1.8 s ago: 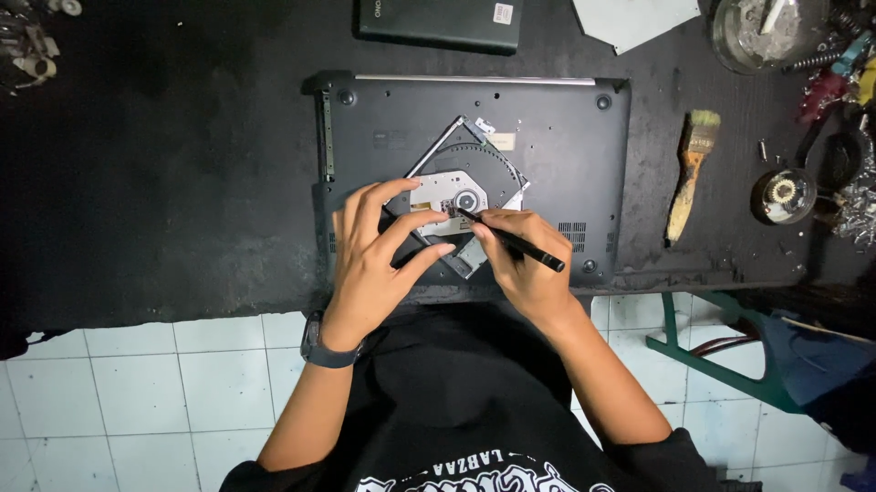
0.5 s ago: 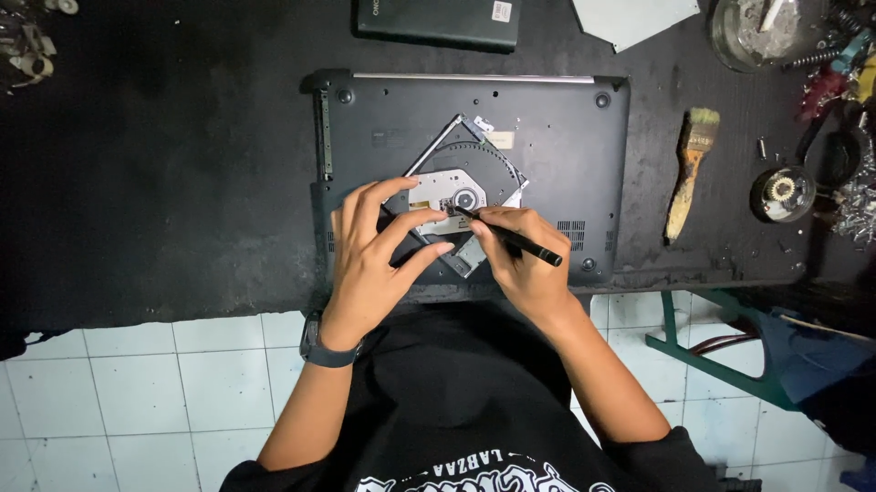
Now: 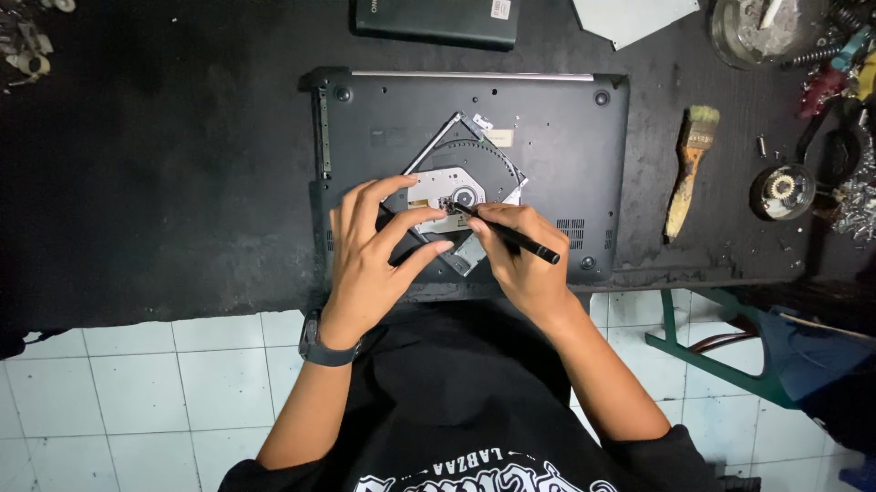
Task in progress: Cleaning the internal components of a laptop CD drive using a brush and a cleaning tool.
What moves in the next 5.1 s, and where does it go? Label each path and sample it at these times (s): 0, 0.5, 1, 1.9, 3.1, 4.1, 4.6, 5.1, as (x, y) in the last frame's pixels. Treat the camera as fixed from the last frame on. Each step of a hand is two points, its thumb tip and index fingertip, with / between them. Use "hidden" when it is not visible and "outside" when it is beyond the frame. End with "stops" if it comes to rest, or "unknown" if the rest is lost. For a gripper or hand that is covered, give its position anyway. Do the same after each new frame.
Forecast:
black pen-shaped cleaning tool: (509, 235) (510, 237) (516, 234) (529, 222) (519, 221) (517, 221) (517, 221) (510, 233)
left hand: (448, 242)/(443, 217) (449, 241)/(444, 216) (449, 243)/(443, 216) (449, 242)/(437, 203) (450, 241)/(441, 207) (451, 241)/(440, 199) stops
right hand: (472, 217)/(484, 209) (474, 219)/(484, 212) (479, 216)/(490, 209) (494, 208)/(500, 204) (481, 211)/(491, 207) (482, 210)/(489, 206) (480, 211)/(489, 206) (474, 219)/(481, 212)

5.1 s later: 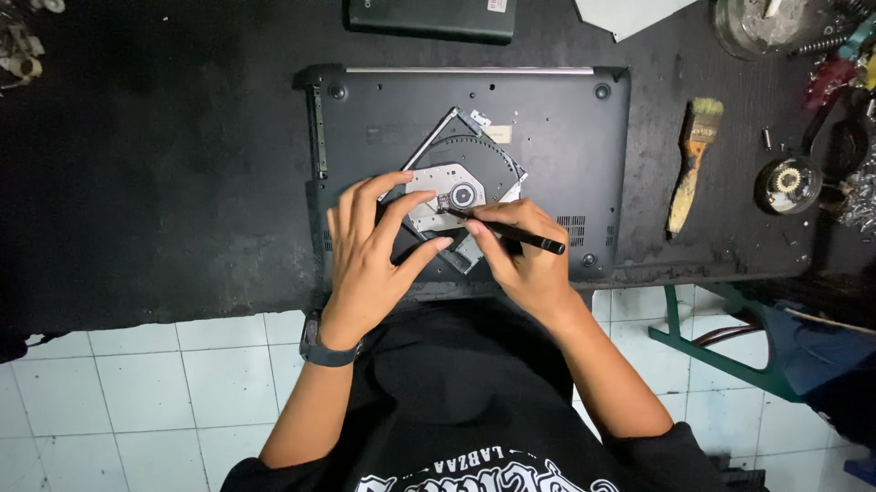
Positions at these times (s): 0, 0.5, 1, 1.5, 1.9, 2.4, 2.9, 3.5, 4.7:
black pen-shaped cleaning tool: (509, 231) (501, 235) (503, 235) (502, 235) (503, 235) (514, 233) (517, 230) (515, 236) (493, 251)
right hand: (472, 217)/(480, 210) (466, 220)/(476, 216) (468, 218)/(477, 215) (467, 219)/(476, 216) (469, 218)/(476, 213) (477, 218)/(488, 215) (481, 214)/(492, 211) (475, 217)/(485, 216) (462, 224)/(469, 229)

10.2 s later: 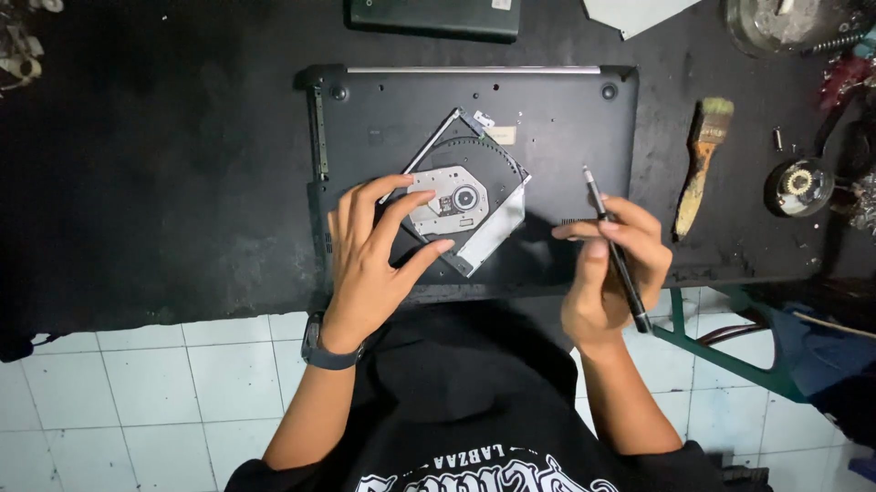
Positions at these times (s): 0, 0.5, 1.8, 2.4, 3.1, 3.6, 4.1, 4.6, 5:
black pen-shaped cleaning tool: (616, 251) (543, 279) (526, 279) (529, 283) (526, 287) (523, 264) (528, 280) (541, 281) (553, 267)
right hand: (605, 241)/(609, 233) (523, 265)/(524, 260) (500, 261)/(502, 261) (504, 265)/(504, 257) (509, 268)/(504, 262) (487, 245)/(496, 245) (506, 265)/(509, 262) (509, 261)/(512, 257) (523, 256)/(526, 251)

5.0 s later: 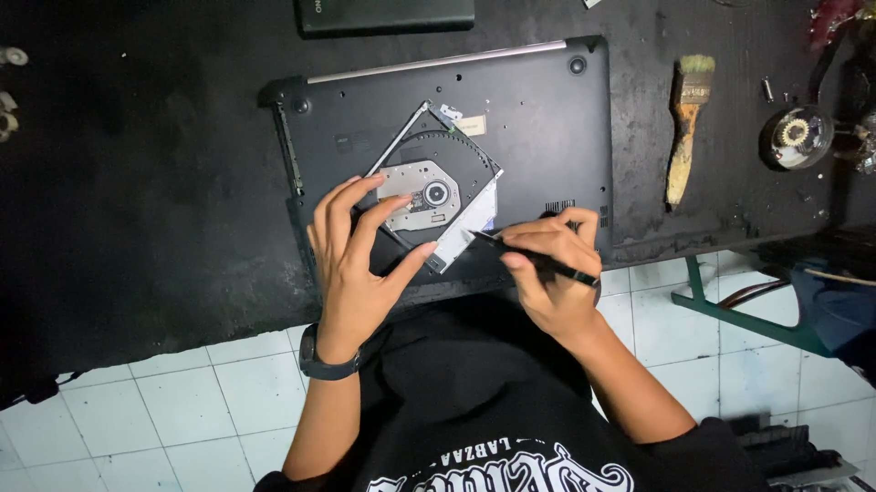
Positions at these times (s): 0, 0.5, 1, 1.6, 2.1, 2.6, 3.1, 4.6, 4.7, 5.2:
open laptop CD drive: (430, 187) (431, 189) (423, 197) (431, 222) (423, 213) (434, 220) (427, 220) (345, 225) (353, 219) (393, 213)
black pen-shaped cleaning tool: (535, 258) (533, 227) (532, 233) (535, 212) (532, 211) (548, 215) (539, 210) (633, 173) (664, 149) (638, 155)
left hand: (435, 243)/(409, 200) (415, 222)/(365, 164) (402, 220)/(334, 175) (432, 244)/(384, 191) (422, 238)/(359, 183) (434, 247)/(372, 194) (426, 241)/(367, 189) (313, 230)/(293, 191) (344, 228)/(306, 185) (317, 219)/(329, 183)
right hand: (502, 250)/(507, 245) (528, 238)/(517, 222) (483, 236)/(504, 191) (496, 212)/(511, 241) (496, 208)/(503, 236) (500, 212)/(514, 237) (498, 212)/(508, 233) (632, 172)/(630, 158) (663, 151)/(654, 142) (638, 154)/(685, 108)

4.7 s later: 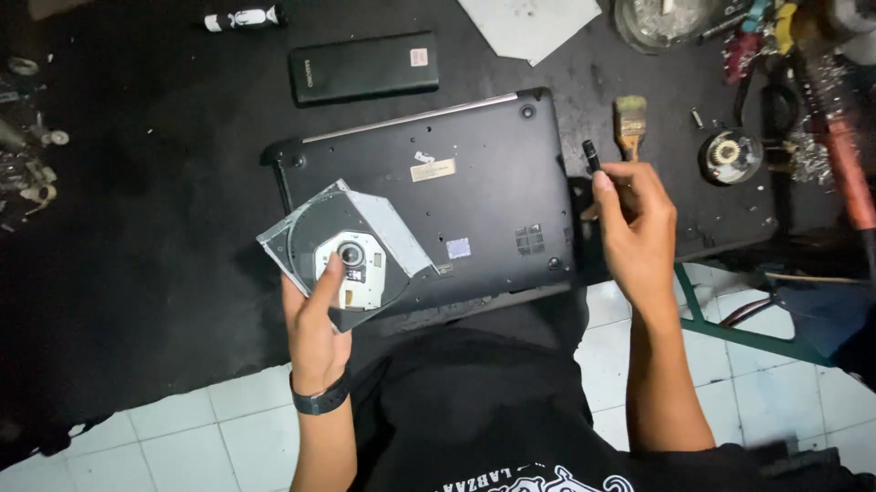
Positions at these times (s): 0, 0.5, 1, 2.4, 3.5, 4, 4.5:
open laptop CD drive: (344, 253) (380, 247) (368, 247) (403, 250) (389, 255) stops
black pen-shaped cleaning tool: (597, 174) (577, 180) (562, 196) stops
wooden-handled paintbrush: (631, 150) (631, 150) (616, 161) (455, 259) (438, 296) (441, 297) (447, 292)
left hand: (335, 261)/(302, 226) (312, 255)/(323, 225) (374, 260)/(334, 213) (354, 253)/(349, 223) (338, 260)/(333, 220) stops
right hand: (604, 177)/(597, 170) (584, 181)/(615, 141) (611, 187)/(642, 196) (513, 264)/(495, 249) (488, 273)/(470, 281) (493, 286)/(476, 283) (499, 289)/(485, 279)

